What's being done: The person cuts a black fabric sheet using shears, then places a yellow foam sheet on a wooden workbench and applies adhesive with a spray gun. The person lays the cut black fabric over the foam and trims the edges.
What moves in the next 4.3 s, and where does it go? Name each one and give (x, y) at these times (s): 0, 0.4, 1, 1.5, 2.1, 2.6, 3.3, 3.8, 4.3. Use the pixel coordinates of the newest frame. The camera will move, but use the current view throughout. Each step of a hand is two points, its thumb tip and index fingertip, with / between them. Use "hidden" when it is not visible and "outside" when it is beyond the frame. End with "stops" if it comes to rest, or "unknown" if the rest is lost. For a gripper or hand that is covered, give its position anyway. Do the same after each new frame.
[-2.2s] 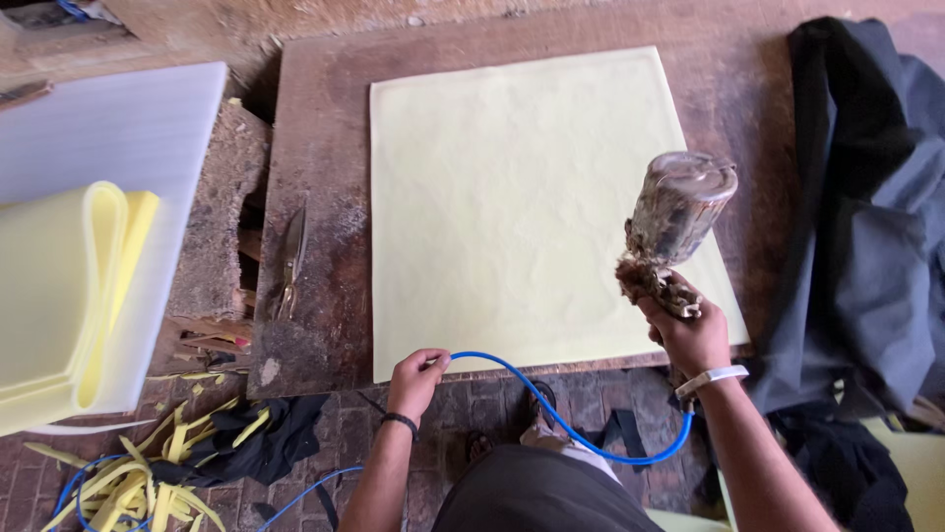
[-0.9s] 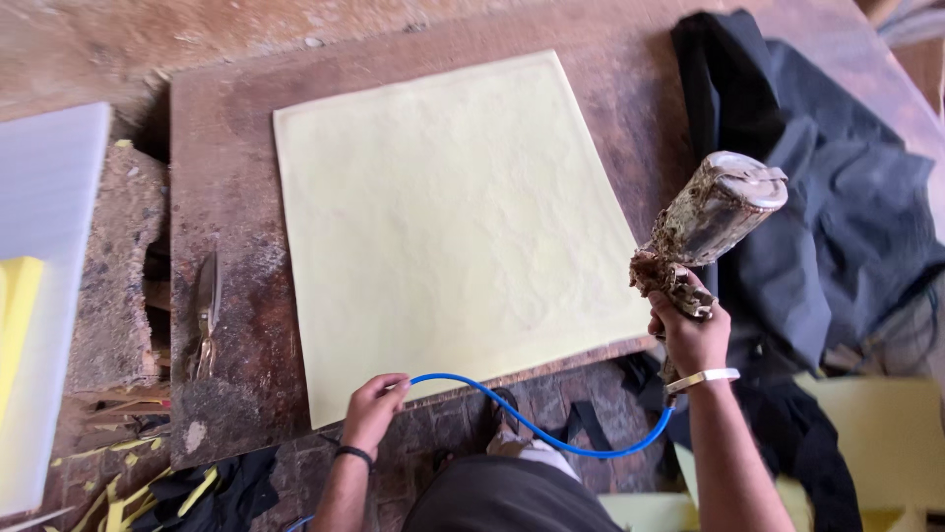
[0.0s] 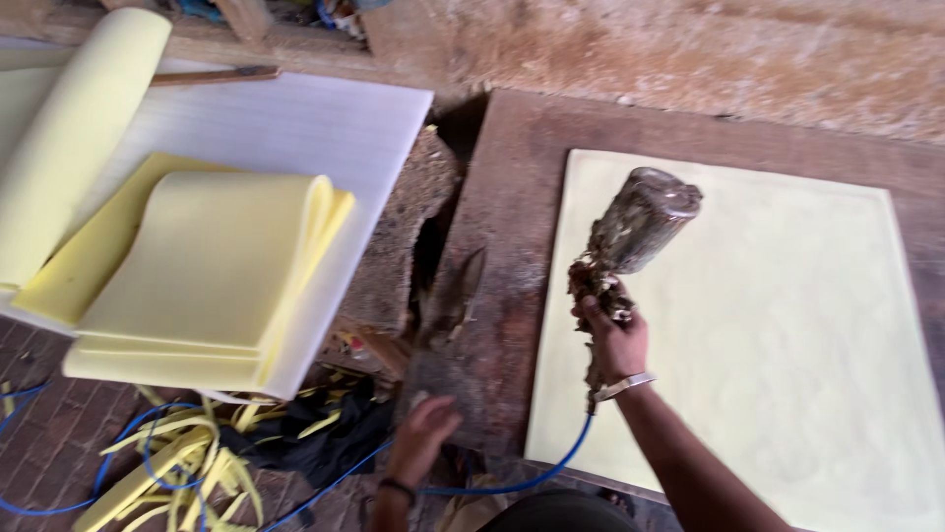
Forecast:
metal spray gun: (628, 244) (460, 233) (420, 242) (422, 217) stops
blue air hose: (529, 483) (414, 398) (308, 426) (327, 455) (407, 443) outside stops
left hand: (453, 417)/(451, 403) (450, 329)/(441, 298) (410, 310)/(405, 294) (389, 384)/(392, 376) (396, 465)/(392, 455) (414, 481)/(403, 455) (477, 477)/(476, 469) (634, 473)/(642, 465) (898, 523)/(908, 521)
right hand: (588, 300)/(602, 277) (432, 294)/(461, 259) (452, 338)/(456, 326) (438, 360)/(435, 354) (432, 405)/(428, 404) (442, 366)/(437, 361) (561, 420)/(556, 408) (812, 517)/(802, 501) outside

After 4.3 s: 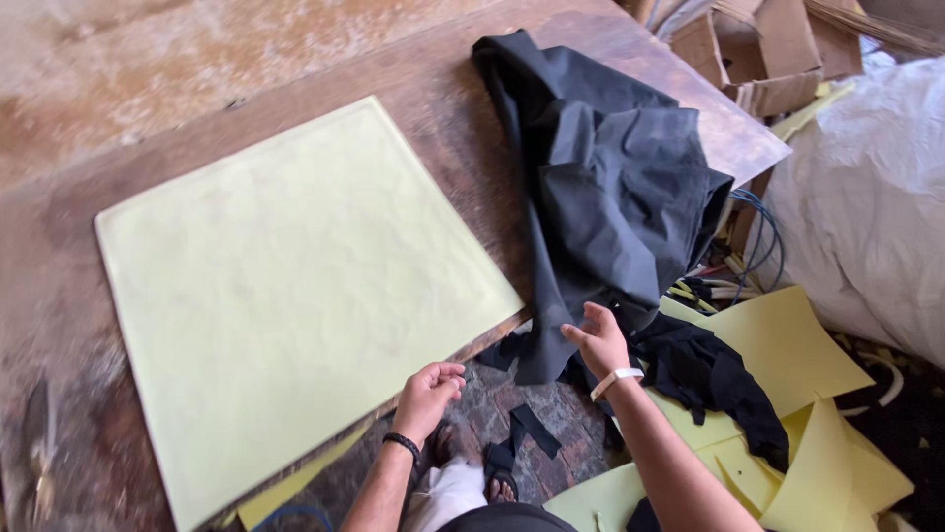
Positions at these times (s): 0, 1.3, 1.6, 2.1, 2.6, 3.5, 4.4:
large black fabric sheet: (608, 192) (607, 198) (605, 264) (615, 351) (486, 387) (489, 411) (439, 422)
left hand: (453, 383)/(461, 373) (591, 263)/(591, 247) (564, 388)/(565, 372) (497, 518)/(448, 501) (419, 508)/(420, 502) outside outside
right hand: (563, 326)/(588, 303) (681, 249)/(671, 258) (715, 248)/(680, 254) (600, 364)/(588, 361) (538, 341)/(508, 349) (610, 224)/(602, 226) (614, 132)/(599, 145)

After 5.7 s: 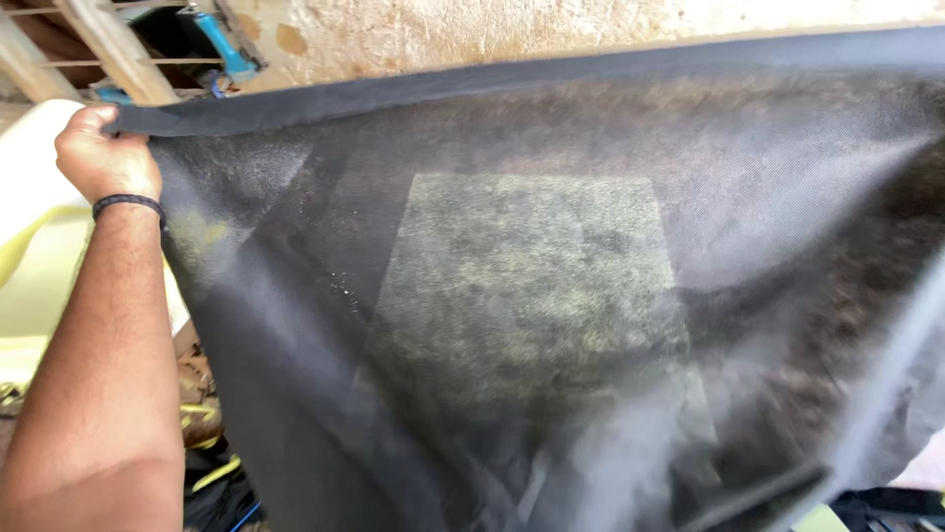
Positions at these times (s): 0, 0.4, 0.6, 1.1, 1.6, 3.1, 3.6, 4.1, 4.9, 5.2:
large black fabric sheet: (546, 303) (551, 241) (549, 217) (538, 215) (529, 209) (532, 207) (528, 216) (527, 225) (549, 254) (551, 260)
left hand: (129, 132)/(120, 113) (312, 98)/(301, 100) (348, 117)/(339, 119) (372, 142)/(365, 143) (396, 146)/(389, 148) (295, 266)/(300, 267) (302, 299)/(296, 307) (301, 299)/(300, 309) (334, 303)/(321, 274) (454, 264)/(444, 231)

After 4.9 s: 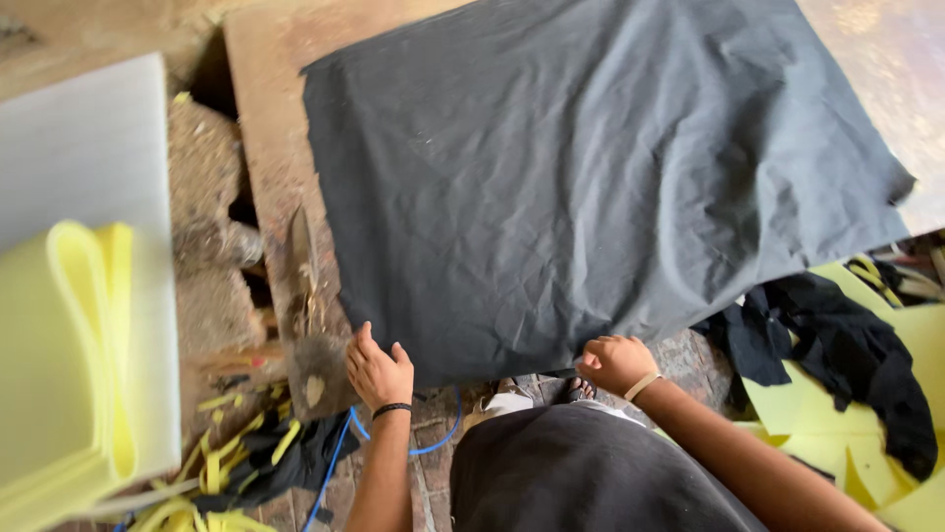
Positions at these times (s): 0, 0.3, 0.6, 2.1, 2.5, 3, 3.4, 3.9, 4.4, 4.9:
large black fabric sheet: (591, 185) (561, 195) (541, 195) (560, 183) (535, 191) (563, 179) (558, 160) stops
left hand: (397, 341)/(365, 321) (494, 238)/(463, 206) (631, 210)/(603, 175) (639, 182)/(608, 156) (819, 222)/(809, 176) (616, 177)/(592, 148) (539, 62)/(535, 35) outside outside outside
right hand: (580, 363)/(592, 365) (693, 334)/(698, 337) (808, 255)/(815, 261) (910, 184)/(902, 199) (865, 200)/(870, 217) (683, 205)/(678, 194) (534, 116)/(526, 82) outside outside (583, 0)/outside

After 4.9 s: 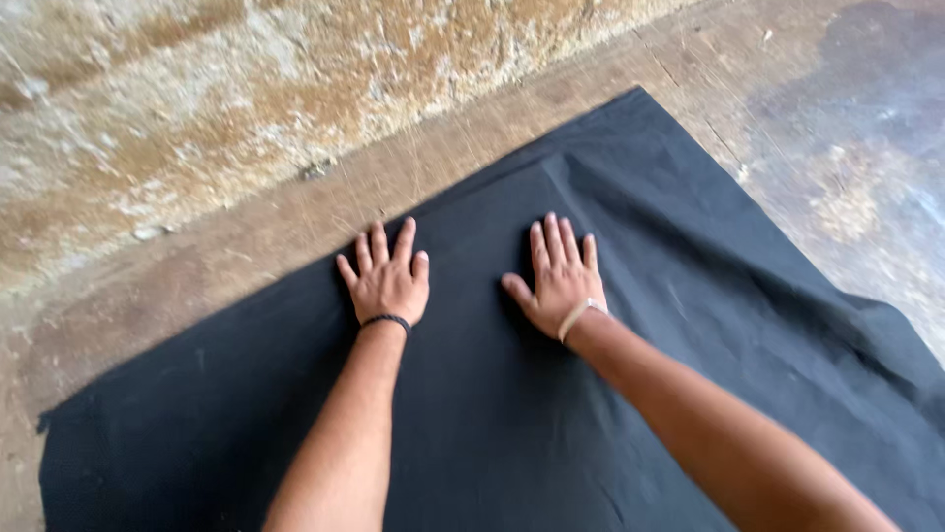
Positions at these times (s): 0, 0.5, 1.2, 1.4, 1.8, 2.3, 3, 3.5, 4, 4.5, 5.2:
left hand: (420, 255)/(402, 219) (538, 407)/(499, 360) outside outside outside (248, 450)/(210, 413) (229, 406)/(191, 377) (219, 420)/(172, 395) (530, 416)/(476, 367) outside/(538, 499) outside
right hand: (507, 273)/(543, 222) outside/(749, 509) outside outside outside (251, 452)/(258, 385) (330, 364)/(335, 307) (511, 252)/(538, 200) (497, 256)/(536, 203) outside/(731, 483) outside

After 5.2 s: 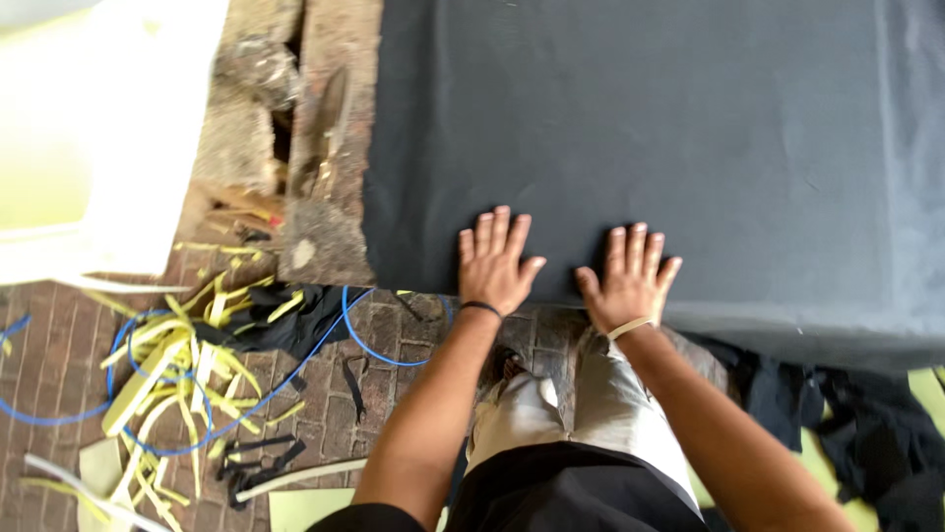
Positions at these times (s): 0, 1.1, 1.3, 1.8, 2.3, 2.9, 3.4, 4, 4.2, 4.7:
left hand: (542, 259)/(523, 215) (478, 34)/(459, 1) (475, 24)/outside (468, 32)/outside (465, 27)/outside (492, 54)/(473, 25) (547, 264)/(532, 220) (478, 281)/(442, 259) (479, 298)/(443, 267) (434, 299)/(413, 259)
right hand: (584, 269)/(623, 228) (466, 6)/outside outside outside outside (762, 141)/(825, 124) (650, 252)/(692, 227) (527, 303)/(524, 260) (503, 297)/(495, 253) (419, 248)/(412, 207)

